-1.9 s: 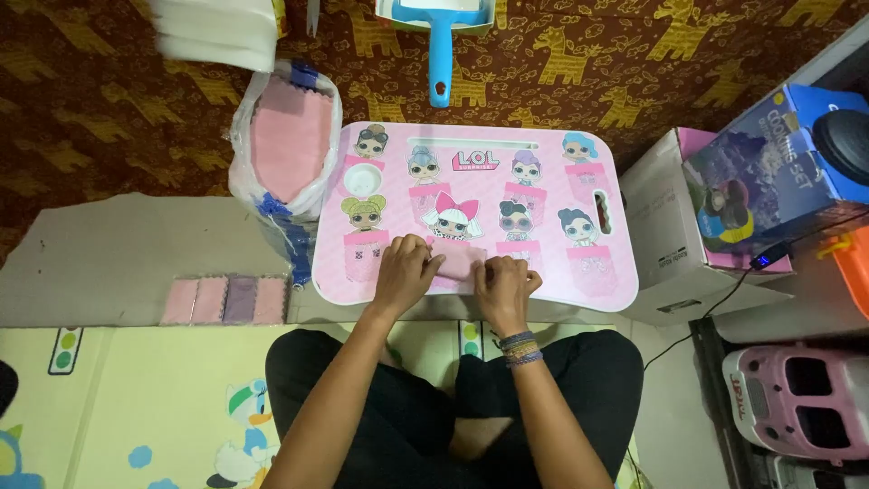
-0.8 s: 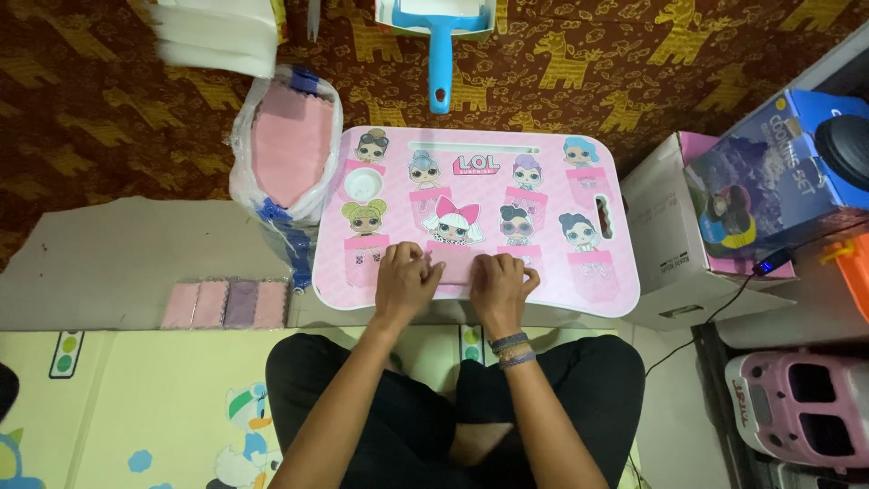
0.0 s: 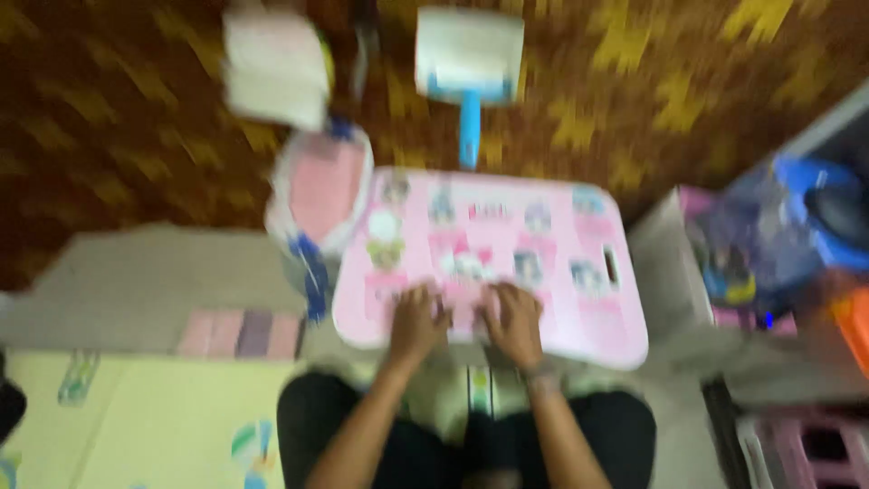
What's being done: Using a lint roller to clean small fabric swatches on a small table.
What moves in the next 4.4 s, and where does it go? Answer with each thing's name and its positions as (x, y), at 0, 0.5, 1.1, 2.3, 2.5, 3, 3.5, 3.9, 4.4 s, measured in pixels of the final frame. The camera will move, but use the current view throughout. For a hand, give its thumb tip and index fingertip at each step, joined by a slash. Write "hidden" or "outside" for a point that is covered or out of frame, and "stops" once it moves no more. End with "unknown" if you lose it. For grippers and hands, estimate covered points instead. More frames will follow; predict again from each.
blue-handled lint roller: (470, 103) (470, 103) (496, 82) (478, 300) (472, 289) (532, 277) (502, 314) (496, 290) (516, 295)
left hand: (447, 309)/(437, 294) (452, 306)/(443, 297) (446, 307)/(435, 304) (404, 292)/(399, 298) (410, 294)/(402, 295) (474, 337)/(457, 310) (488, 373)/(489, 344) (483, 375)/(490, 343) (426, 341)/(418, 317)
right hand: (484, 306)/(489, 286) (491, 207)/(478, 204) (498, 147)/(492, 130) (493, 315)/(490, 313) (482, 306)/(479, 302) (542, 304)/(535, 298) (511, 342)/(507, 338) (502, 315)/(499, 313) (546, 316)/(534, 311)

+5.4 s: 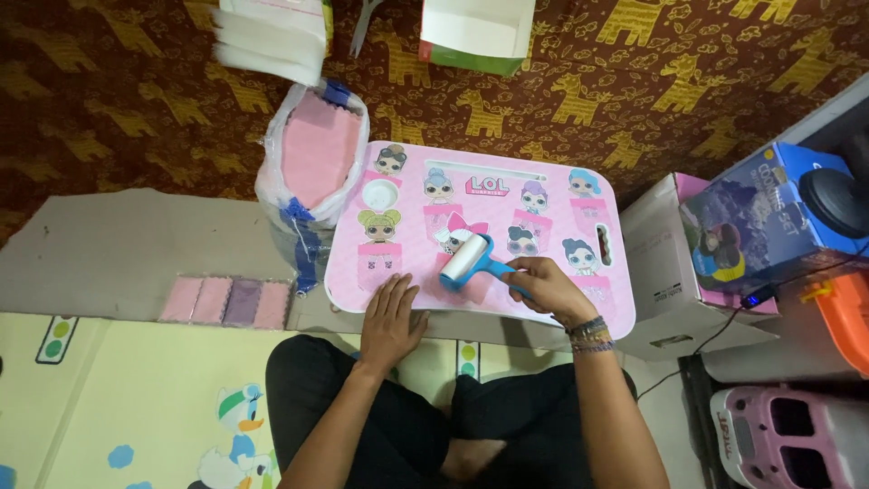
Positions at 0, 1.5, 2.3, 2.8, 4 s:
blue-handled lint roller: (485, 265) (509, 279) (477, 241) (539, 178) (477, 69)
left hand: (427, 313)/(417, 287) (487, 338)/(486, 312) (430, 286)/(415, 253) (440, 280)/(416, 252) (383, 272)/(395, 281)
right hand: (507, 277)/(500, 276) (531, 298)/(524, 296) (482, 269)/(473, 271) (555, 181)/(537, 176) (520, 232)/(525, 228)

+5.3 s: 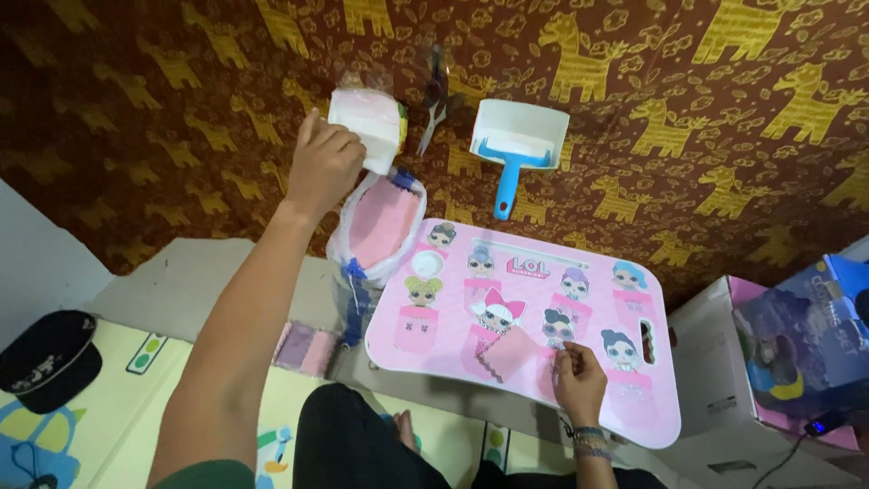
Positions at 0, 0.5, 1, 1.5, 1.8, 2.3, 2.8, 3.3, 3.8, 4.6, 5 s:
clear plastic sleeve: hidden (463, 354) (475, 390) (474, 390) (481, 381) (478, 372) (489, 376) (472, 374) (476, 356) (464, 338) (469, 354)
left hand: (359, 148)/(358, 155) (440, 359)/(442, 358) (462, 399)/(465, 397) (460, 378)/(464, 370) (453, 364)/(458, 355) (472, 386)/(467, 355) (464, 384)/(473, 374) (433, 387)/(458, 378) (446, 366)/(441, 346) (437, 353)/(433, 331) (448, 358)/(445, 336)
right hand: (564, 354)/(563, 346) (533, 365)/(537, 341) (489, 371)/(488, 370) (497, 399)/(493, 377) (510, 385)/(510, 375) (510, 389)/(521, 362) (563, 370)/(538, 373) (510, 389)/(525, 348) (509, 367)/(524, 342) (466, 398)/(468, 362) (508, 421)/(498, 390)

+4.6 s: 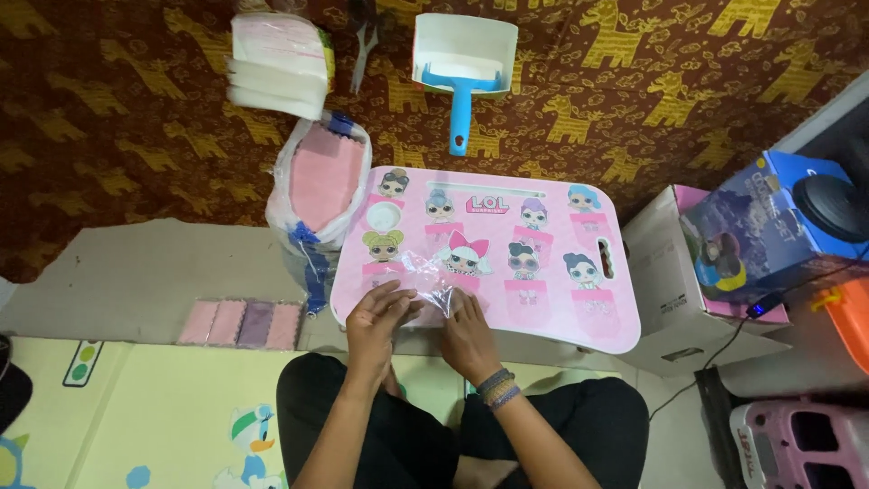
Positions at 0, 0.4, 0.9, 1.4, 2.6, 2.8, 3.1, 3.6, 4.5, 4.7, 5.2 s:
folded pink fabric swatch: hidden hidden (518, 300) (492, 290) (474, 302) (472, 306) (473, 311) (463, 320) (446, 326) (445, 328) (440, 309)
clear plastic sleeve: (432, 283) (440, 297) (461, 308) (456, 305) (456, 310) (457, 313) (459, 318) (464, 320) (454, 326) (453, 327) (450, 302)
left hand: (407, 302)/(399, 281) (419, 305)/(413, 284) (445, 316)/(442, 290) (440, 313)/(439, 287) (430, 308)/(444, 283) (428, 307)/(446, 284) (432, 302)/(449, 284) (443, 307)/(456, 302) (436, 291)/(466, 287) (435, 294)/(459, 287) (412, 278)/(435, 254)
right hand: (442, 339)/(439, 305) (485, 352)/(472, 325) (527, 300)/(521, 286) (500, 290)/(501, 277) (488, 296)/(489, 286) (483, 300)/(488, 289) (488, 299)/(485, 293) (484, 317)/(483, 304) (477, 314)/(465, 301) (475, 315)/(461, 300) (480, 310)/(473, 295)

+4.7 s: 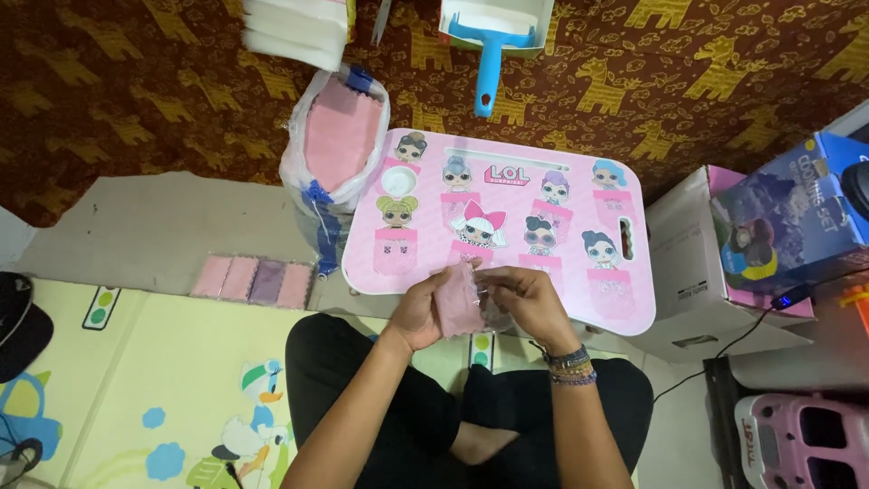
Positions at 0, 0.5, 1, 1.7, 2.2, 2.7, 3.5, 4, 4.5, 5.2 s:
folded pink fabric swatch: (458, 300) (454, 281) (466, 258) (486, 285) (478, 287) (478, 288) (478, 288) (478, 292) (478, 293) (476, 285)
clear plastic sleeve: (466, 300) (465, 274) (466, 248) (486, 269) (481, 272) (480, 274) (480, 274) (480, 278) (479, 290) (475, 292)
left hand: (449, 265)/(474, 260) (427, 248)/(452, 225) (390, 256)/(399, 230) (472, 277)/(471, 259) (460, 269)/(461, 260) (458, 268)/(460, 257) (456, 267)/(457, 258) (452, 272)/(455, 261) (443, 273)/(453, 270) (460, 286)/(457, 261)
right hand: (489, 290)/(476, 273) (495, 285)/(489, 269) (489, 250)/(492, 246) (504, 266)/(504, 256) (497, 277)/(493, 262) (502, 281)/(503, 266) (507, 276)/(505, 265) (509, 280)/(506, 266) (514, 282)/(505, 272) (504, 284)/(511, 262)

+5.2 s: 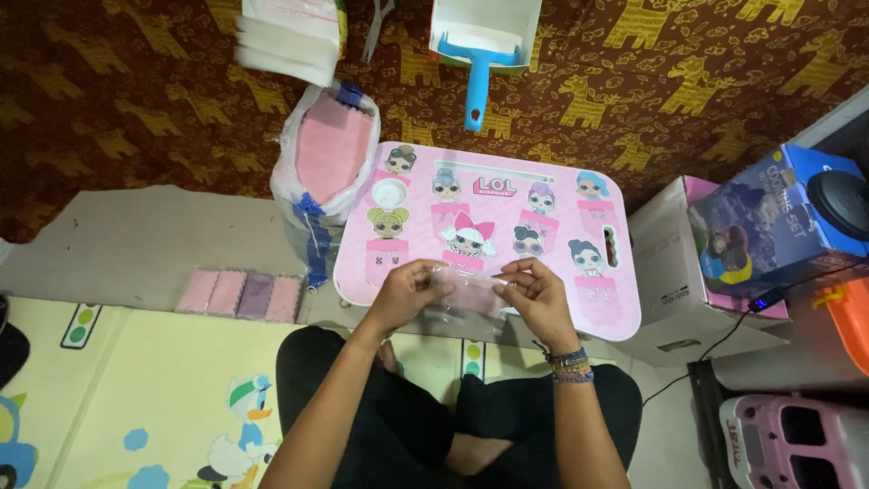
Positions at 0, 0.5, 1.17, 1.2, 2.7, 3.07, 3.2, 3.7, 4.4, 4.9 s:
folded pink fabric swatch: (468, 292) (473, 287) (475, 274) (481, 274) (471, 265) (349, 240) (292, 255) (250, 332) (279, 298) (284, 299)
clear plastic sleeve: (467, 299) (473, 291) (475, 274) (481, 274) (471, 265) (349, 240) (292, 255) (250, 332) (279, 298) (284, 299)
left hand: (453, 293)/(449, 269) (448, 290)/(444, 268) (451, 292)/(449, 265) (453, 291)/(452, 265) (441, 271)/(440, 256) (319, 262)/(314, 249) (265, 287)/(254, 270) (235, 350)/(229, 350) (270, 307)/(260, 308) (273, 314)/(266, 313)
right hand: (496, 291)/(502, 269) (507, 277)/(504, 269) (520, 270)/(516, 265) (526, 266)/(517, 268) (499, 268)/(509, 240) (435, 270)/(433, 247) (394, 273)/(393, 251) (348, 274)/(345, 258) (331, 277)/(323, 262) (318, 276)/(311, 258)

